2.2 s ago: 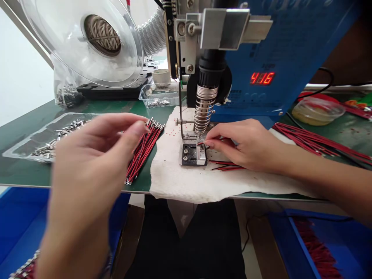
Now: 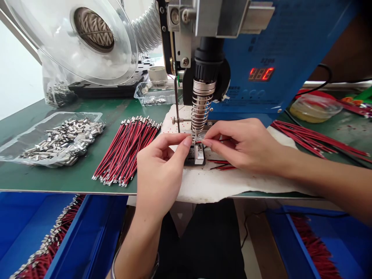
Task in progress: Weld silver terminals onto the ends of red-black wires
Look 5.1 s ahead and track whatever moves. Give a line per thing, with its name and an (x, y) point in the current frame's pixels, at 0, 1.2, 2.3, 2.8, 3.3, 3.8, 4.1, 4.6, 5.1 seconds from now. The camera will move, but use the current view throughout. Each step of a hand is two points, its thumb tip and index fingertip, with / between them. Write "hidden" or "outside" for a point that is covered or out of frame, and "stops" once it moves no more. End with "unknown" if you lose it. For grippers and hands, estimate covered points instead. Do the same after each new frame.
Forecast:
left hand: (193, 139)/(191, 140) (194, 140)/(192, 141) (192, 140)/(189, 142) (193, 140)/(190, 142) (194, 138)/(191, 147) (174, 156)/(180, 162) (172, 158)/(179, 171) (174, 157)/(178, 156) (179, 159)/(187, 163)

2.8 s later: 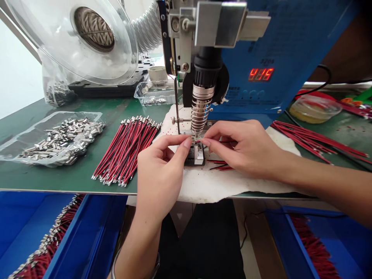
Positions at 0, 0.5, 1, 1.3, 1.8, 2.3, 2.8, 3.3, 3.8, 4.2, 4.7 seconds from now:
left hand: (193, 141)/(190, 142) (193, 138)/(191, 148) (174, 156)/(180, 162) (172, 158)/(178, 171) (174, 157)/(177, 156) (178, 159)/(187, 163) (172, 162)/(176, 177) (177, 160)/(183, 162) (173, 161)/(179, 173) stops
right hand: (204, 142)/(205, 146) (206, 144)/(205, 148) (210, 143)/(206, 151) (210, 143)/(207, 151) (209, 144)/(208, 149) (210, 144)/(207, 148) (211, 143)/(208, 148) (210, 144)/(207, 149) (210, 144)/(208, 150) (210, 144)/(207, 149) (211, 141)/(207, 148)

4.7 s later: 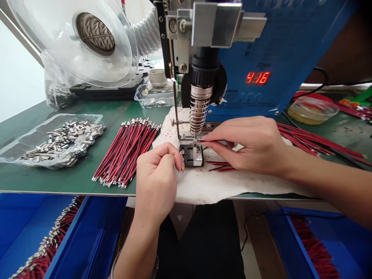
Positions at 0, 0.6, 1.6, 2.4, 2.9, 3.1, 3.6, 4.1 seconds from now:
red-black wire: (226, 143) (227, 141) (227, 141) (227, 142) (225, 143) (226, 143) (235, 164) (139, 157)
silver terminal: (191, 143) (190, 139) (191, 138) (192, 141) (193, 144) (194, 144) (201, 156) (151, 117)
left hand: (173, 163)/(179, 173) (173, 163)/(178, 173) (172, 163)/(177, 174) (173, 164)/(177, 174) (173, 163)/(177, 175) (171, 166)/(177, 181) (234, 177)/(241, 198) (142, 153)/(145, 170)
right hand: (210, 142)/(206, 150) (210, 140)/(206, 146) (210, 137)/(207, 144) (213, 138)/(208, 149) (213, 138)/(208, 147) (213, 139)/(209, 149) (216, 164)/(228, 175) (223, 164)/(236, 163)

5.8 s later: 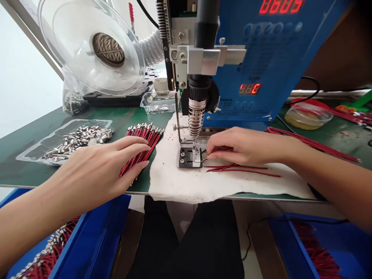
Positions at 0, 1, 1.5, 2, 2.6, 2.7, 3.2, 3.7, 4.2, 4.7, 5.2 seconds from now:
silver terminal: hidden hidden hidden (151, 154) (164, 153) (164, 153) (166, 153) (182, 138) (188, 142) stops
left hand: (147, 161)/(149, 153) (91, 136)/(81, 141) (91, 143)/(81, 147) (151, 158)/(153, 161) (166, 157)/(169, 155) (164, 154)/(168, 155) (165, 151)/(163, 155) (185, 138)/(184, 141) (187, 141)/(186, 142) (189, 142)/(188, 145) (191, 143)/(189, 147)
right hand: (212, 156)/(214, 160) (209, 147)/(208, 152) (203, 147)/(205, 149) (201, 147)/(206, 151) (202, 148)/(206, 152) (202, 148)/(205, 151) (202, 148)/(206, 151) (202, 147)/(205, 151) (203, 147)/(206, 151) (205, 148)/(207, 154) (206, 150)/(210, 157)

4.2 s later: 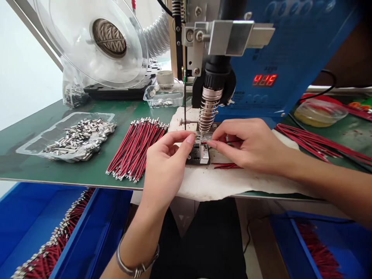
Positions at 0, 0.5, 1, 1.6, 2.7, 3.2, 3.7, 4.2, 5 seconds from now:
left hand: (195, 135)/(193, 137) (198, 137)/(195, 140) (199, 138)/(197, 142) stops
right hand: (211, 143)/(214, 147) (213, 144)/(216, 150) (215, 146)/(219, 154) (213, 142)/(216, 149) (210, 141)/(214, 147) stops

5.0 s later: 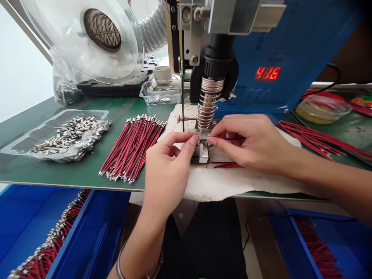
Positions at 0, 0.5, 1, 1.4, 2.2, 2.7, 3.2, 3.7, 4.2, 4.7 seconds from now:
left hand: (197, 135)/(197, 139) (198, 135)/(197, 142) (199, 135)/(196, 144) (193, 131)/(192, 144) (186, 131)/(189, 156) (186, 133)/(187, 162) stops
right hand: (211, 141)/(212, 145) (215, 142)/(211, 148) (214, 141)/(212, 149) (214, 141)/(213, 150) (215, 141)/(213, 146) (216, 141)/(214, 146) (217, 141)/(214, 148) (217, 141)/(211, 147) (220, 135)/(213, 144) (220, 134)/(214, 145)

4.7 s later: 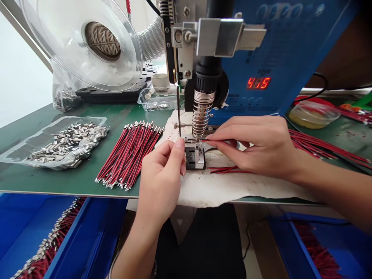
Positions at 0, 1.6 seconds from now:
red-black wire: (229, 143) (176, 161)
silver terminal: (192, 140) (169, 123)
left hand: (182, 140)/(182, 167) (186, 167)/(192, 177)
right hand: (215, 141)/(209, 152) (229, 163)/(232, 165)

